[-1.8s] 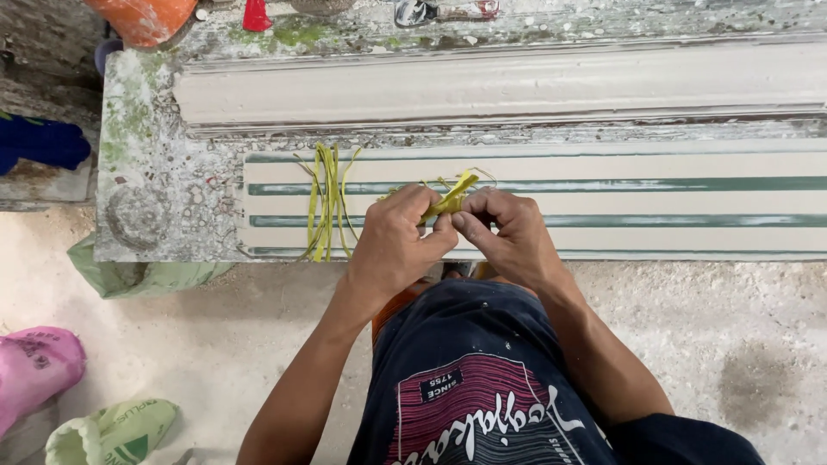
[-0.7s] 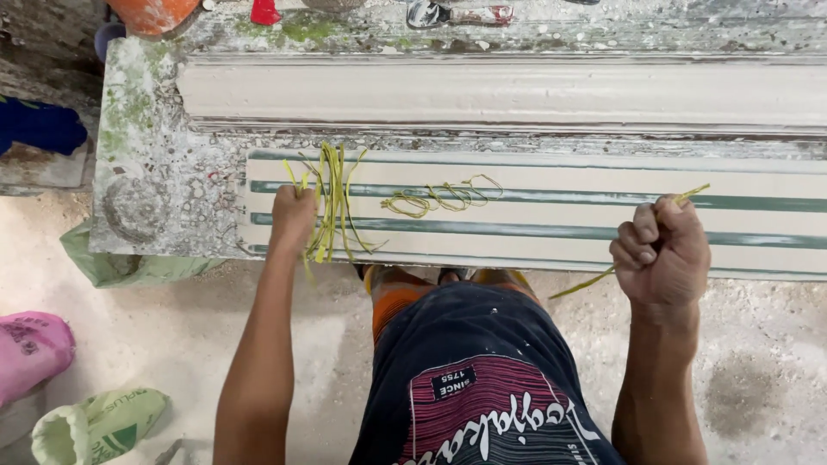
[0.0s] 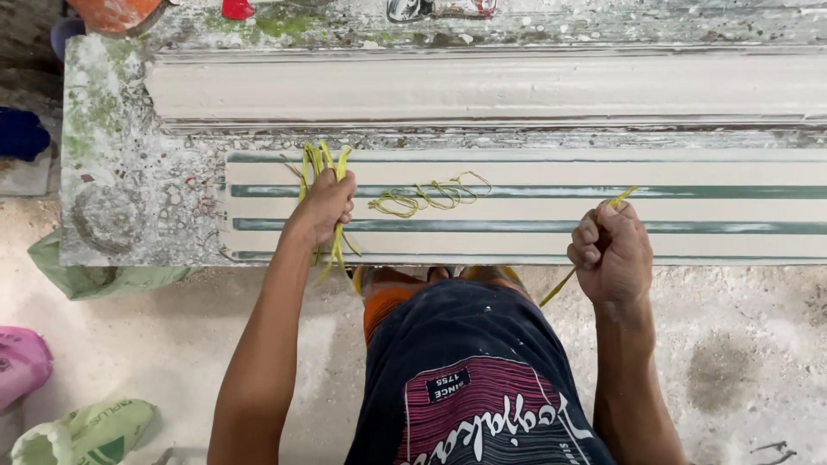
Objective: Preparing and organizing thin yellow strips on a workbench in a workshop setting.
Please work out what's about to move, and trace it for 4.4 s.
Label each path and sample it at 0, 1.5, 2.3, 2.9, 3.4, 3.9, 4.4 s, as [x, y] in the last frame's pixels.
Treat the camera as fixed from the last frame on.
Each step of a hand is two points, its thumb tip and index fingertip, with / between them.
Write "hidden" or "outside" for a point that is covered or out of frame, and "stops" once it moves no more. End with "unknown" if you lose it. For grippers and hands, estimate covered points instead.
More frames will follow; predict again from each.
thin yellow strip: [588, 245] [508, 210] [462, 230] [457, 239] [450, 248] [444, 248] [399, 251]
left hand: [351, 173]/[352, 184] [514, 239]/[495, 216] [466, 269]/[450, 221] [434, 249]/[435, 250] [446, 250]/[447, 233] [432, 241]/[429, 253] [393, 249]/[389, 259]
right hand: [608, 208]/[612, 219] [523, 172]/[521, 182] [467, 233]/[464, 238] [467, 242]/[468, 244] [463, 250]/[462, 248] [458, 248]/[459, 244] [394, 261]/[409, 254]

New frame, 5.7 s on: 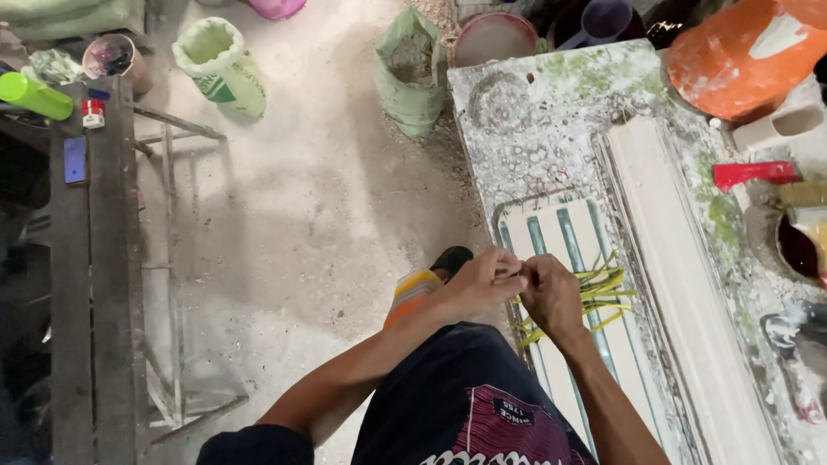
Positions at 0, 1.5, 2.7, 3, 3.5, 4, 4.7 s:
thin yellow strip: [522, 273] [551, 219] [584, 298] [575, 309] [574, 326] [574, 348] [607, 375]
left hand: [520, 280]/[514, 262] [546, 218]/[544, 224] [594, 288]/[582, 282] [567, 299]/[554, 296] [566, 319]/[550, 314] [577, 356]/[556, 355] [618, 370]/[609, 354]
right hand: [521, 269]/[524, 276] [530, 253]/[527, 235] [576, 307]/[567, 310] [576, 325]/[566, 321] [574, 335]/[580, 335] [576, 348]/[566, 353] [600, 387]/[596, 393]

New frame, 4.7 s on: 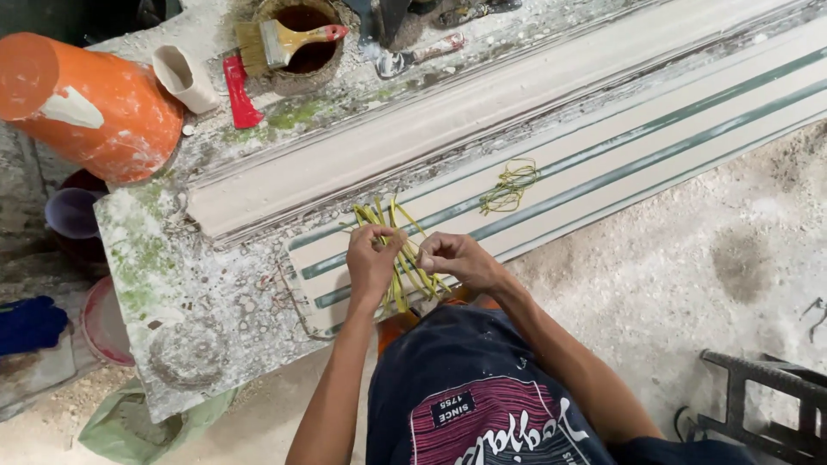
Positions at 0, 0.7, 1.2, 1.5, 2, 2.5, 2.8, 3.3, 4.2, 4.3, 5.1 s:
thin yellow strip: [408, 248] [470, 235] [490, 198] hidden hidden hidden hidden hidden hidden hidden hidden
thin yellow strip: hidden hidden hidden [411, 212] [466, 179] [458, 198] [440, 236] [439, 249] [428, 252] [430, 259] [421, 259]
left hand: [403, 234]/[392, 237] [456, 229]/[453, 240] [384, 265]/[380, 266] [417, 268]/[414, 264] [465, 219]/[461, 211] [440, 242]/[440, 241] [431, 246]/[410, 236] [431, 252]/[426, 243] [428, 256]/[425, 270] [430, 261]/[428, 276] [430, 277]/[411, 262]
right hand: [416, 264]/[423, 263] [481, 229]/[485, 233] [484, 196]/[485, 198] [420, 223]/[428, 221] [467, 175]/[466, 183] [468, 200]/[469, 206] [454, 231]/[453, 240] [448, 244]/[450, 248] [434, 261]/[426, 250] [436, 269]/[426, 265] [415, 257]/[425, 256]

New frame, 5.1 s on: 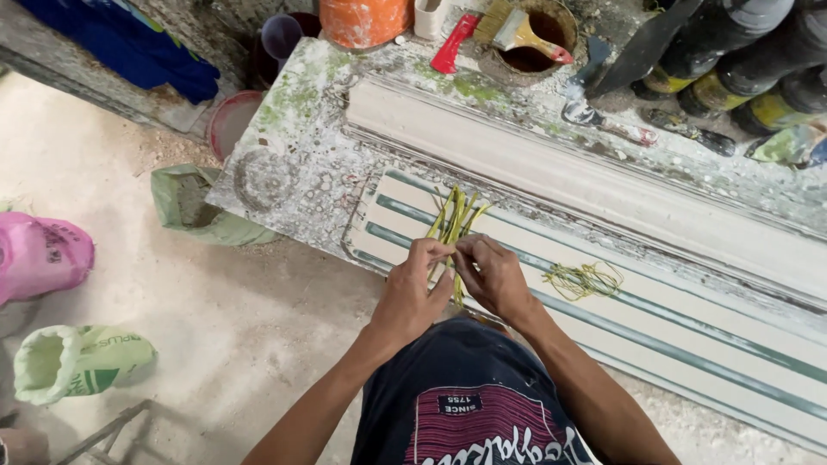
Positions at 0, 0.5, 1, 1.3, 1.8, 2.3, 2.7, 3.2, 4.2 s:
left hand: [449, 272]/[445, 250] [457, 257]/[463, 252] [454, 269]/[451, 264] [449, 250]/[447, 248] [454, 247]/[455, 256] [461, 267]/[454, 271] [449, 265]/[451, 279] [450, 266]/[449, 274] [431, 239]/[425, 245]
right hand: [451, 251]/[459, 258] [468, 255]/[462, 250] [468, 271]/[461, 265] [459, 269]/[476, 274] [456, 271]/[466, 258] [462, 263]/[471, 264] [463, 259]/[467, 267] [455, 255]/[460, 266] [446, 271]/[448, 275]

